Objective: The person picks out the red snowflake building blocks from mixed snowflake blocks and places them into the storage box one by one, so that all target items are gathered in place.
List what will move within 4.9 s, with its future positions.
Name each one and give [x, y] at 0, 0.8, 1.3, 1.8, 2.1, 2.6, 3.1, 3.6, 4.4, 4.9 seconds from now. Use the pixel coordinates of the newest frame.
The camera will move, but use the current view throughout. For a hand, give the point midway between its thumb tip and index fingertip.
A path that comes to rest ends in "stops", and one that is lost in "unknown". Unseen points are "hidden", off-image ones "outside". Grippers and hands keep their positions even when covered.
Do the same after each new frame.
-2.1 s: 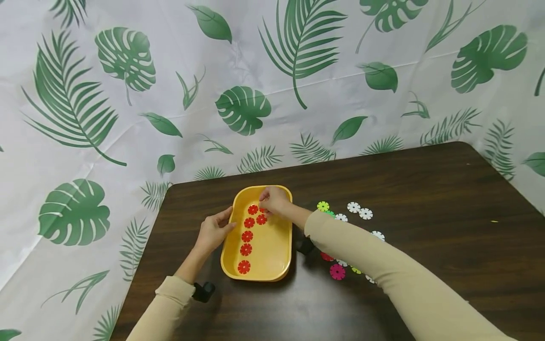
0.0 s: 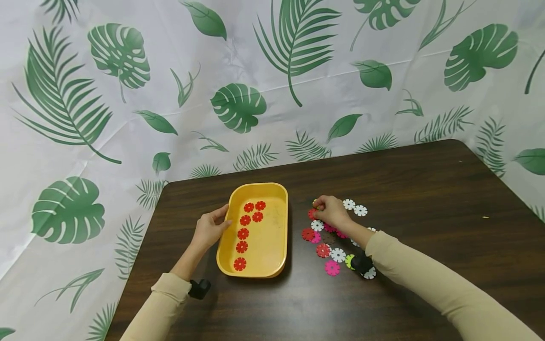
red snowflake block: [313, 214] [312, 213] [313, 214] [315, 212] [313, 208] [300, 205] [278, 205] [261, 207] [254, 226] [255, 228]
right hand: [316, 211] [316, 211] [317, 210] [318, 207] [316, 205] [304, 202] [282, 202] [262, 207] [256, 223] [256, 225]

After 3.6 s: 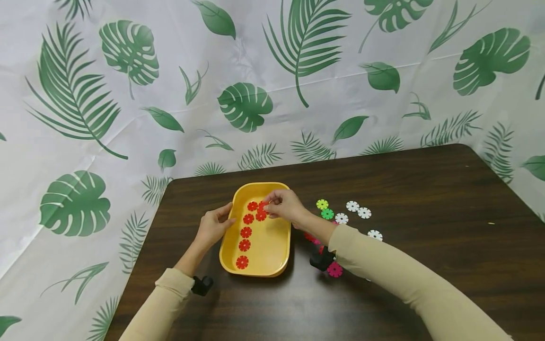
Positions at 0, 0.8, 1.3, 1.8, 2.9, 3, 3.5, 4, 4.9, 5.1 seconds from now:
red snowflake block: [265, 207] [258, 225] stops
right hand: [267, 206] [259, 222] [260, 224] [260, 224] [258, 213] [258, 212] [271, 203] [295, 201] [314, 212] [315, 214]

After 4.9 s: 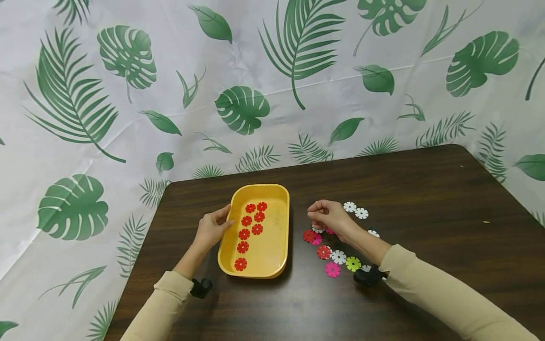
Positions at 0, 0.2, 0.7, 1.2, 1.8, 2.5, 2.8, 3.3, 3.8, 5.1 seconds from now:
red snowflake block: [309, 236] [309, 236] [309, 236] [309, 236] [309, 236] [309, 236] [309, 236] [309, 237] [311, 235] [268, 223]
right hand: [311, 213] [312, 215] [314, 223] [312, 229] [311, 234] [312, 235] [312, 235] [311, 235] [314, 232] [271, 220]

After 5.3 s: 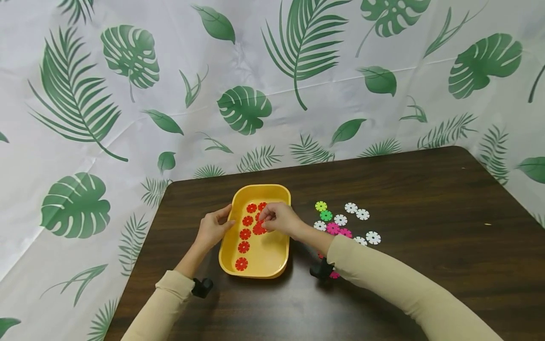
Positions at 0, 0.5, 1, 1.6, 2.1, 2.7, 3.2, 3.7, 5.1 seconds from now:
red snowflake block: [262, 226] [257, 239] stops
right hand: [264, 225] [260, 234] [258, 238] [259, 239] [258, 237] [255, 224] [264, 220] [278, 218] [321, 233]

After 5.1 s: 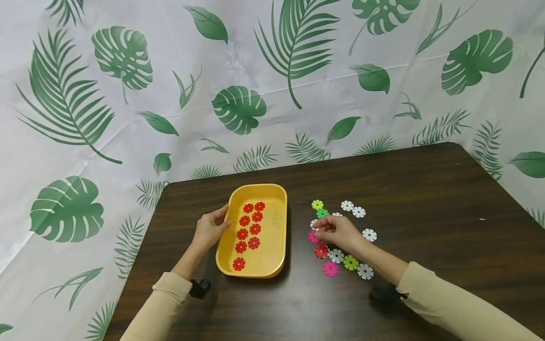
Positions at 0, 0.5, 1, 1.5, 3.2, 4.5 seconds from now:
red snowflake block: [321, 251] [321, 251] [321, 251] [321, 251] [320, 251] [300, 233]
right hand: [317, 232] [320, 243] [321, 246] [322, 249] [322, 250] [303, 230]

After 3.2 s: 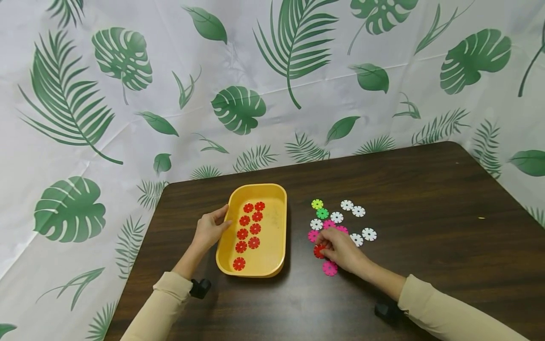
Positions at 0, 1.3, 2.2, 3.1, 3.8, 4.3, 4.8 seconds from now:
red snowflake block: [320, 250] [300, 232] [264, 231] [249, 243] [250, 256] [252, 259] [253, 260]
right hand: [322, 249] [302, 230] [266, 229] [252, 241] [252, 252] [253, 255] [254, 257]

